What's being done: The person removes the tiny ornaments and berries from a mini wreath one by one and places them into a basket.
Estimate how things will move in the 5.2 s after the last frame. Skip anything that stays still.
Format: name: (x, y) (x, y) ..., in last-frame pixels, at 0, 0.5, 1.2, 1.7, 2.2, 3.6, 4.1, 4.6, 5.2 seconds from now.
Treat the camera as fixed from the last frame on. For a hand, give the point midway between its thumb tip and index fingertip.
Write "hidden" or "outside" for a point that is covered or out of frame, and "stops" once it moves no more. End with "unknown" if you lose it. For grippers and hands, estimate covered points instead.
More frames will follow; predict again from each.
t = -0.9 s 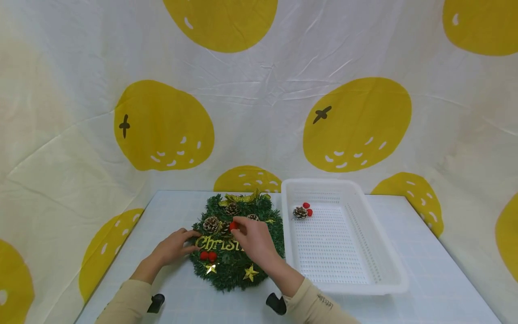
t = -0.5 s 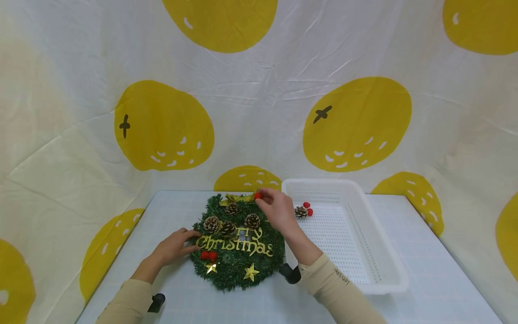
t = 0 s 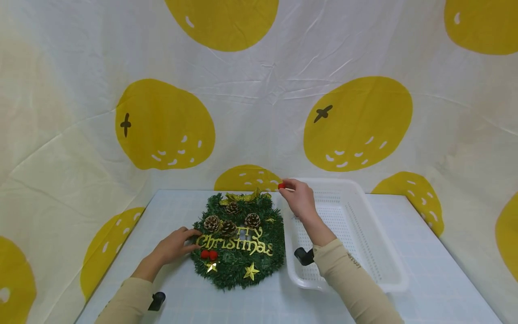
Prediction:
small red berry: (282, 186) (301, 186) (315, 198) (315, 202) (316, 212) stops
right hand: (280, 185) (302, 186) (318, 198) (317, 203) (319, 200) (245, 205) (225, 228) (213, 246) (207, 255)

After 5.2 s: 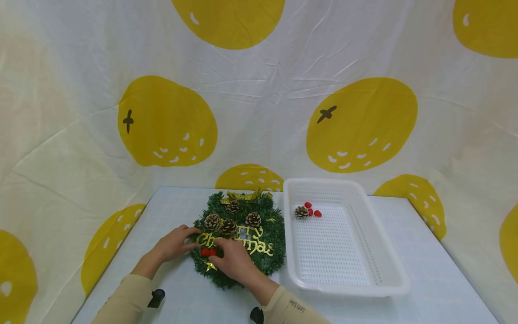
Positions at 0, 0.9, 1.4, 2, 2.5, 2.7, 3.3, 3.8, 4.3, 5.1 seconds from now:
small red berry: (213, 253) (212, 253) (212, 253) (213, 251) (218, 236) (223, 224) (256, 188) (287, 182) (306, 194) hidden
right hand: (208, 253) (208, 255) (206, 257) (207, 254) (212, 237) (218, 225) (252, 187) (286, 180) (307, 193) (308, 205)

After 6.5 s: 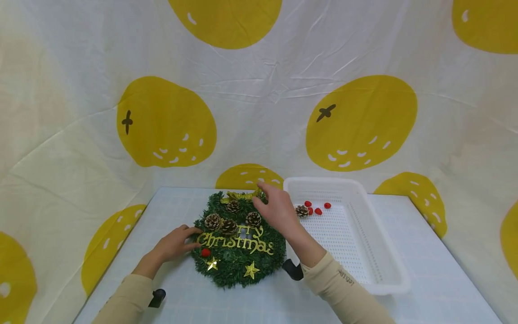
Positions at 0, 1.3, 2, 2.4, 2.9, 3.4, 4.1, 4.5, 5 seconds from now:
brown pine cone: (229, 227) (229, 227) (229, 227) (229, 227) (228, 227) (229, 227) (232, 214) (242, 197) (265, 179)
right hand: (252, 191) (226, 223) (225, 227) (223, 226) (222, 227) (224, 227) (226, 214) (236, 195) (260, 175)

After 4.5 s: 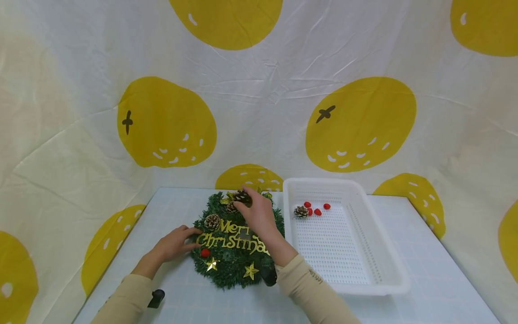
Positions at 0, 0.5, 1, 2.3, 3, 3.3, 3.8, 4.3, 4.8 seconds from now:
brown pine cone: (242, 197) (265, 179) (292, 179) (313, 197) (314, 198) (313, 203) stops
right hand: (236, 195) (260, 175) (289, 174) (313, 196) (313, 196) (311, 189) (291, 177) (260, 182) (234, 202)

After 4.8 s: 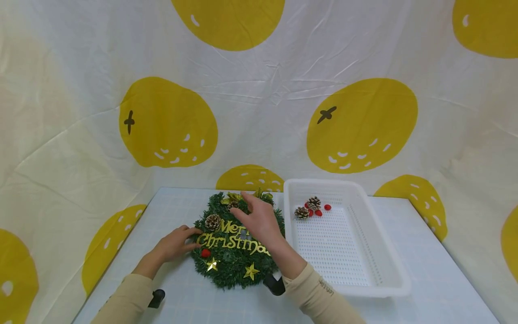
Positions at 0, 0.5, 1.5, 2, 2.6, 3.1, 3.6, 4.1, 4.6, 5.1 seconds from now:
small red berry: (206, 254) (206, 254) (206, 254) (204, 254) (205, 254) (203, 254) (206, 249) (209, 244) (212, 239) (221, 218)
right hand: (234, 202) (214, 224) (201, 251) (199, 254) (200, 260) (201, 259) (204, 257) (201, 256) (206, 241) (216, 219)

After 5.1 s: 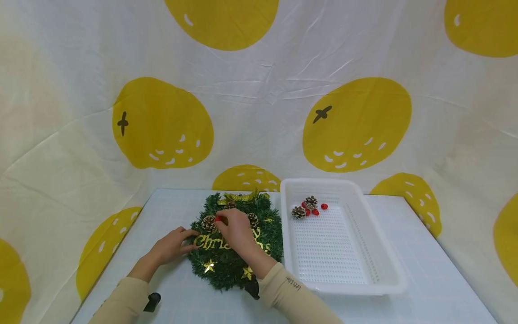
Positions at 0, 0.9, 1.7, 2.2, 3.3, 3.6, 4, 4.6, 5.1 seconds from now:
small red berry: (218, 219) (243, 195) (261, 186) (273, 181) (295, 183) (295, 187) (297, 191) (297, 199) hidden
right hand: (213, 220) (239, 195) (256, 187) (269, 181) (294, 182) (294, 186) (296, 191) (296, 200) (296, 203)

